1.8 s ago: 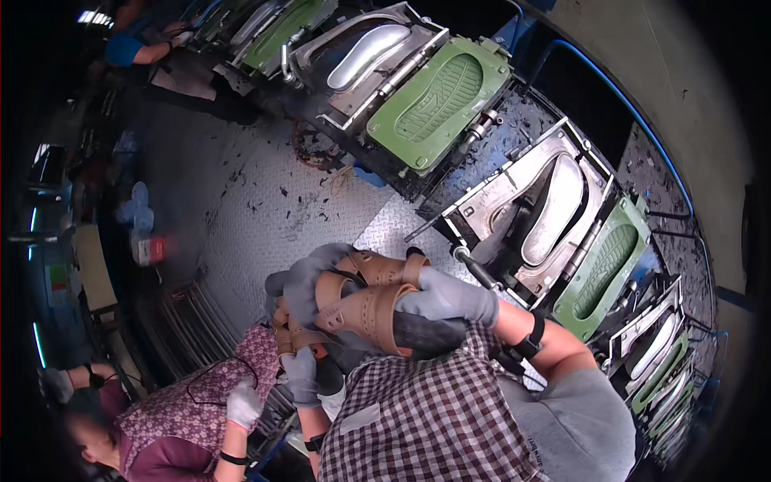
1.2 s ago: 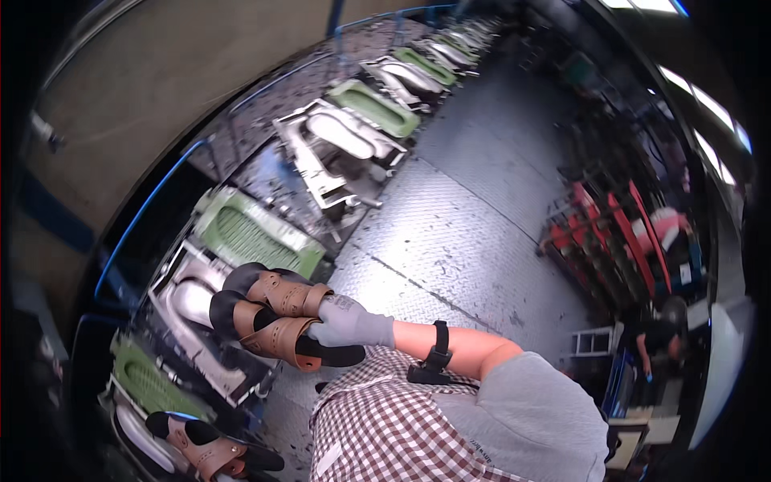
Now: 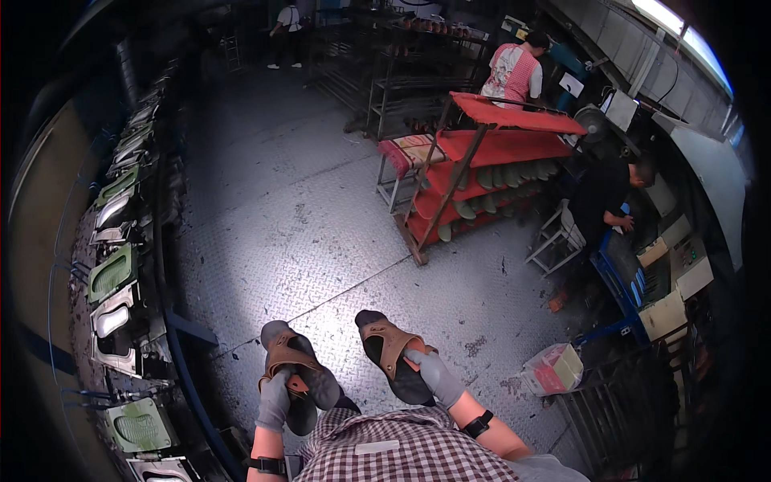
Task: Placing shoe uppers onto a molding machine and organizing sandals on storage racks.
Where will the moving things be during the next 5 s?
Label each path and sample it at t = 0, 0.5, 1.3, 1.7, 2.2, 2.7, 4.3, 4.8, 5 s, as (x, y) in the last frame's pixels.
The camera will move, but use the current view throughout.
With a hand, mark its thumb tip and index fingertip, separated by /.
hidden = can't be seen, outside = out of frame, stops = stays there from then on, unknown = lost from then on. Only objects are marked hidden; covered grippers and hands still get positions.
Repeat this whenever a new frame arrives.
pair of brown strap sandal uppers: (295, 371) (330, 230) (360, 190) (432, 328) (489, 441) outside hidden hidden hidden
pair of brown strap sandal uppers: (394, 353) (366, 230) (402, 329) (316, 399) outside outside hidden hidden hidden
left hand: (289, 368)/(294, 365) (324, 237)/(326, 239) (362, 182)/(367, 180) (439, 329)/(445, 332) (495, 439)/(497, 440) outside unknown
right hand: (412, 351)/(408, 351) (372, 237)/(366, 240) (401, 328)/(401, 340) (312, 400)/(310, 407) outside outside unknown

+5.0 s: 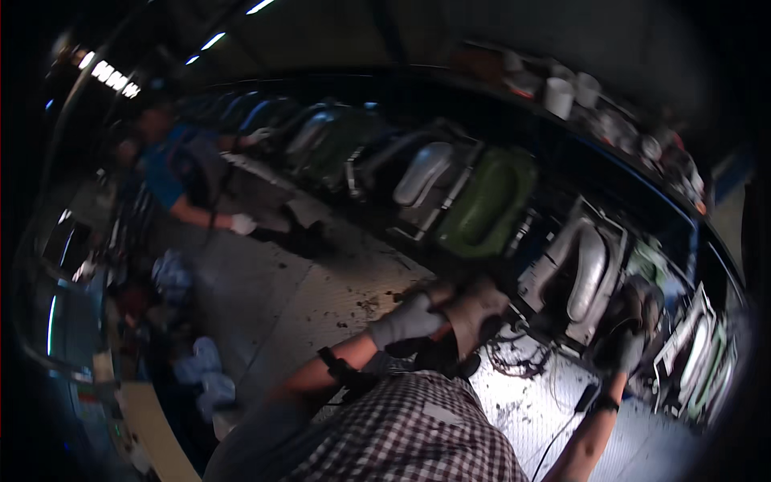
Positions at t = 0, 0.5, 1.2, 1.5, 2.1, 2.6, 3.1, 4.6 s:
pair of brown strap sandal uppers: (464, 319) (575, 418) outside outside hidden hidden hidden hidden
pair of brown strap sandal uppers: (630, 319) (562, 479) outside outside hidden hidden hidden hidden
left hand: (450, 317)/(462, 299) (539, 401)/(550, 393) outside outside unknown
right hand: (628, 332)/(634, 328) (531, 477)/(534, 475) outside outside outside unknown

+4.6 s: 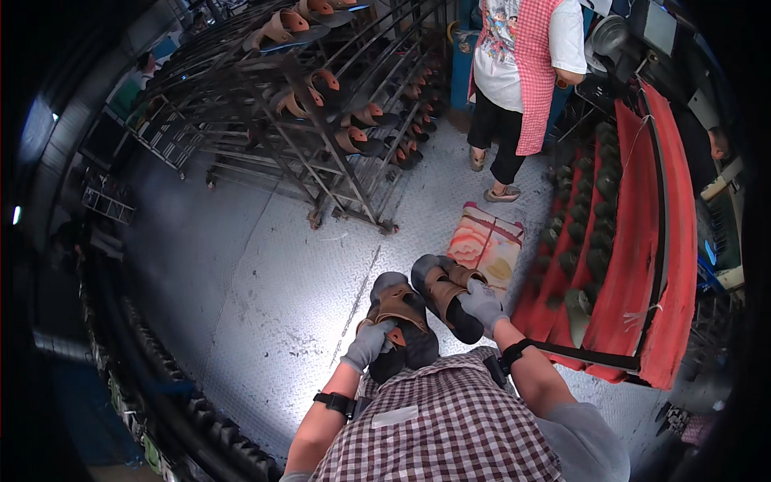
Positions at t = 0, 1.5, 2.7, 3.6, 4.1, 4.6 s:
pair of brown strap sandal uppers: (399, 318) (394, 109) (369, 114) stops
pair of brown strap sandal uppers: (448, 293) (406, 73) (383, 85) stops
left hand: (393, 320)/(395, 327) (396, 137)/(400, 143) (325, 176)/(320, 181) (308, 142)/(304, 139) stops
right hand: (462, 295)/(468, 288) (407, 117)/(407, 114) (417, 159)/(418, 156) (472, 225)/(470, 229) (454, 208)/(451, 210) (464, 216)/(460, 222)

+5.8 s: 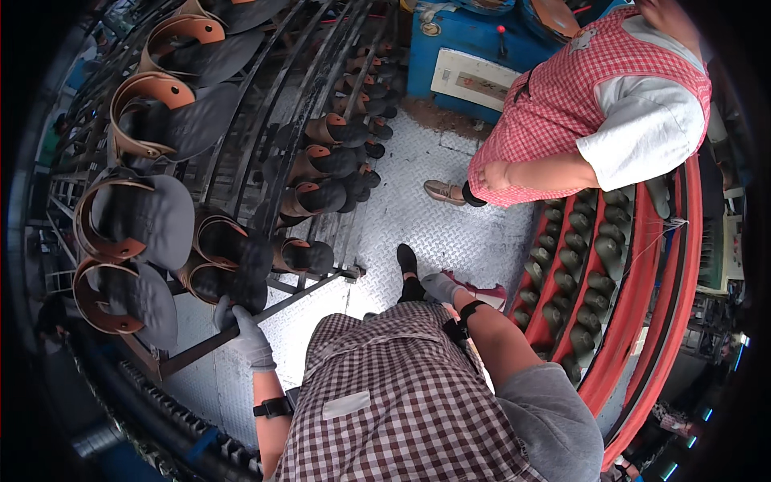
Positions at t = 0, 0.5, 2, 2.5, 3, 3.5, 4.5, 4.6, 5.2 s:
brown sandal upper with blue underside: (124, 301) (124, 301) (124, 301) (124, 301) (124, 301) (124, 301) (124, 301) (124, 301) (80, 222)
brown sandal upper with blue underside: (133, 219) (133, 219) (133, 219) (133, 219) (133, 219) (133, 219) (133, 219) (133, 219) (103, 188)
brown sandal upper with blue underside: (169, 118) (169, 118) (169, 118) (169, 118) (169, 118) (169, 118) (169, 118) (169, 118) (135, 85)
brown sandal upper with blue underside: (199, 51) (199, 51) (199, 51) (199, 51) (199, 51) (199, 51) (199, 51) (199, 51) (155, 28)
left hand: (238, 307)/(227, 297) (236, 307)/(227, 297) (240, 318)/(229, 315) (258, 311)/(244, 311) (248, 260)/(240, 255) (238, 254)/(231, 253) (109, 288)/(101, 253) (106, 269)/(100, 234) (82, 198)/(85, 189)
right hand: (421, 289)/(419, 294) (395, 237)/(396, 233) (311, 187)/(318, 181) (338, 191)/(340, 179) (396, 242)/(393, 240) (404, 215)/(410, 217) (226, 29)/outside (207, 42)/outside (162, 55)/(170, 36)

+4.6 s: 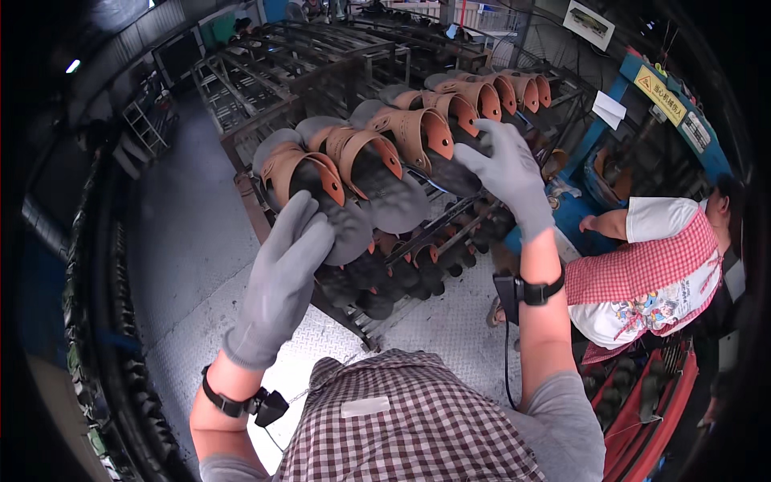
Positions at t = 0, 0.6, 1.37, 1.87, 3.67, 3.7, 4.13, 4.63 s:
brown sandal upper with blue underside: (307, 189) (276, 163) (297, 219) (295, 211) outside outside (106, 460) hidden
brown sandal upper with blue underside: (365, 169) (313, 162) (345, 179) (351, 193) outside outside (102, 443) (95, 441)
brown sandal upper with blue underside: (417, 140) (405, 139) (416, 124) (418, 122) (138, 421) (133, 424) (97, 424) (89, 426)
brown sandal upper with blue underside: (446, 114) (433, 106) (428, 99) hidden (129, 410) (124, 414) (86, 412) (84, 416)
left hand: (319, 243)/(324, 211) (300, 153)/(300, 145) (319, 191)/(310, 183) (313, 190)/(307, 178) outside outside (105, 447)/(110, 448) unknown
right hand: (461, 151)/(484, 123) (428, 123)/(434, 109) (424, 125)/(409, 105) (413, 123)/(398, 104) (131, 414)/(128, 410) (125, 419)/(123, 415) (94, 419)/(93, 410) (117, 478)/(118, 477)

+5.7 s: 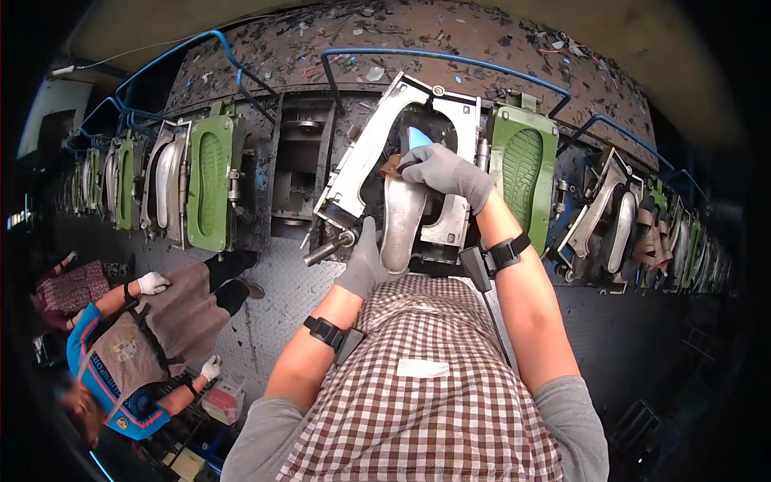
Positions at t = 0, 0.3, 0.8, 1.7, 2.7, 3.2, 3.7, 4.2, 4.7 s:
brown sandal upper with blue underside: (407, 163) (400, 185) (422, 175) (461, 165) stops
brown sandal upper with blue underside: (644, 239) (644, 239) (644, 239) (638, 233) (612, 241) (620, 224) (637, 231) stops
brown sandal upper with blue underside: (655, 243) (655, 243) (655, 243) (655, 243) (655, 243) (655, 243) (655, 245) (697, 260) (699, 244)
brown sandal upper with blue underside: (665, 247) (665, 247) (665, 247) (665, 247) (665, 247) (665, 247) (638, 229) (691, 241) (691, 241)
left hand: (381, 216)/(406, 223) (381, 191)/(397, 198) (435, 157)/(419, 127) (613, 243)/(598, 215) (606, 257)/(595, 246) (621, 208)/(608, 197) (644, 267)/(648, 233) (690, 266)/(694, 246) (673, 224)/(666, 224)
right hand: (407, 183)/(407, 180) (412, 221)/(420, 203) (436, 197)/(452, 174) (625, 260)/(634, 262) (614, 274)/(611, 257) (624, 228)/(629, 210) (657, 256)/(664, 246) (702, 281)/(696, 266) (698, 258)/(697, 251)

